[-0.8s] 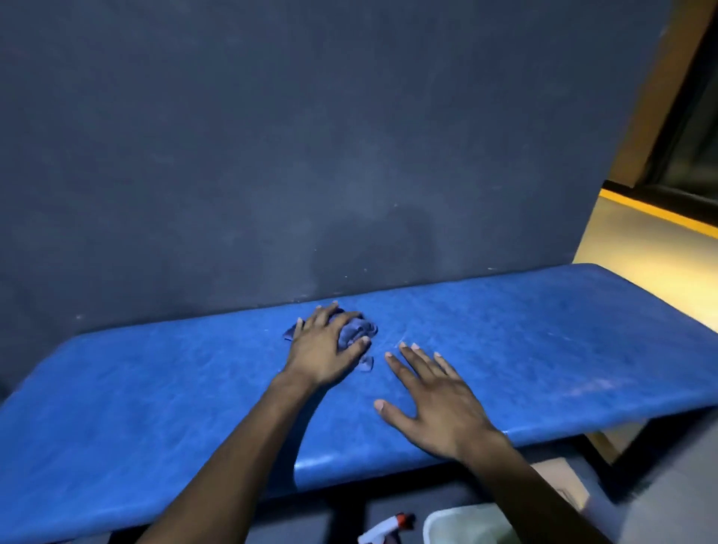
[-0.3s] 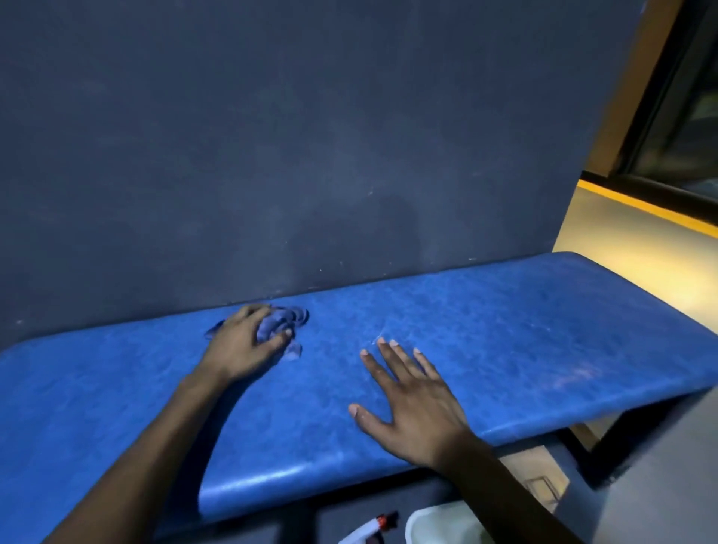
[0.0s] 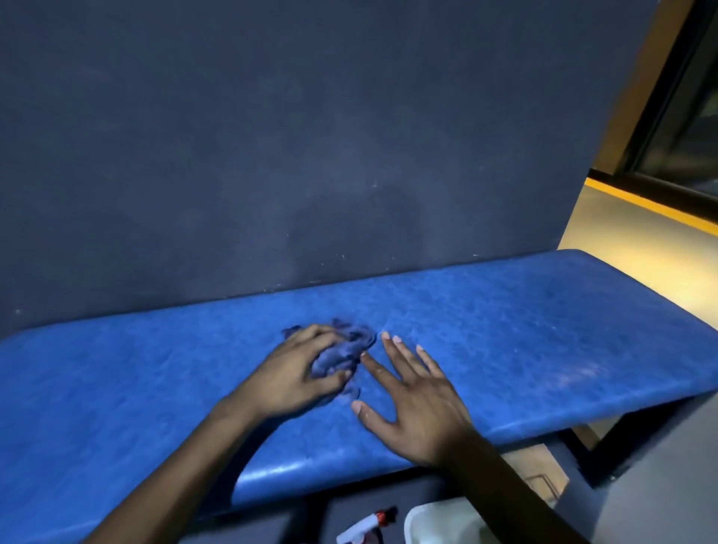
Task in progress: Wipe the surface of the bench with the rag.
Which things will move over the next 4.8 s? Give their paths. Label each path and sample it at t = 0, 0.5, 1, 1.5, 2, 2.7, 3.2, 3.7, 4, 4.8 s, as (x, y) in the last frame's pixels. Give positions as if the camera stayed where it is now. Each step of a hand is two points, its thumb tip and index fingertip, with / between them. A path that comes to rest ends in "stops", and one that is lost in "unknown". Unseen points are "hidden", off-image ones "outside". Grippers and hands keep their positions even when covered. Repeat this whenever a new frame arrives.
blue wiping rag: (334, 352) (327, 354) (317, 365) (324, 333) (385, 330) (428, 306) (454, 306) (449, 331) (450, 353) (401, 307)
left hand: (344, 378)/(349, 350) (337, 377)/(341, 349) (326, 389)/(333, 364) (338, 354)/(341, 331) (407, 334)/(401, 310) (449, 315)/(440, 296) (470, 318)/(471, 296) (457, 353)/(463, 331) (461, 383)/(465, 358) (417, 319)/(417, 304)
right hand: (358, 402)/(368, 348) (358, 400)/(366, 345) (358, 400)/(366, 346) (358, 401)/(365, 347) (502, 366)/(505, 324) stops

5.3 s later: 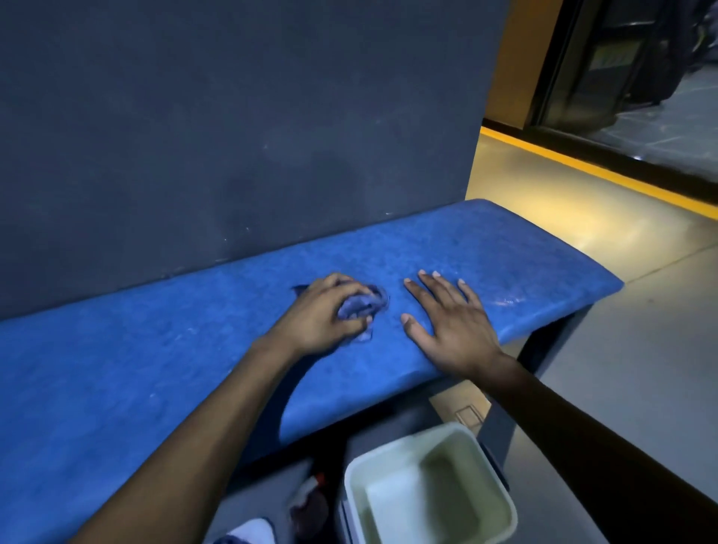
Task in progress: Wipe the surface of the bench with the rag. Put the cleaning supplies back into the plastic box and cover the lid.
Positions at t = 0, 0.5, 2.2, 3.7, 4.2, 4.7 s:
blue wiping rag: (355, 305) (443, 448) outside outside hidden hidden
blue-purple cloth: (229, 541) (229, 541) outside (388, 518) stops
clear spray bottle with red trigger: (309, 507) (309, 507) (404, 505) (432, 501) stops
left hand: (362, 324)/(368, 301) (442, 489)/(451, 465) outside unknown
right hand: (408, 317)/(413, 281) (502, 356)/(483, 333) (413, 455)/(425, 451) unknown

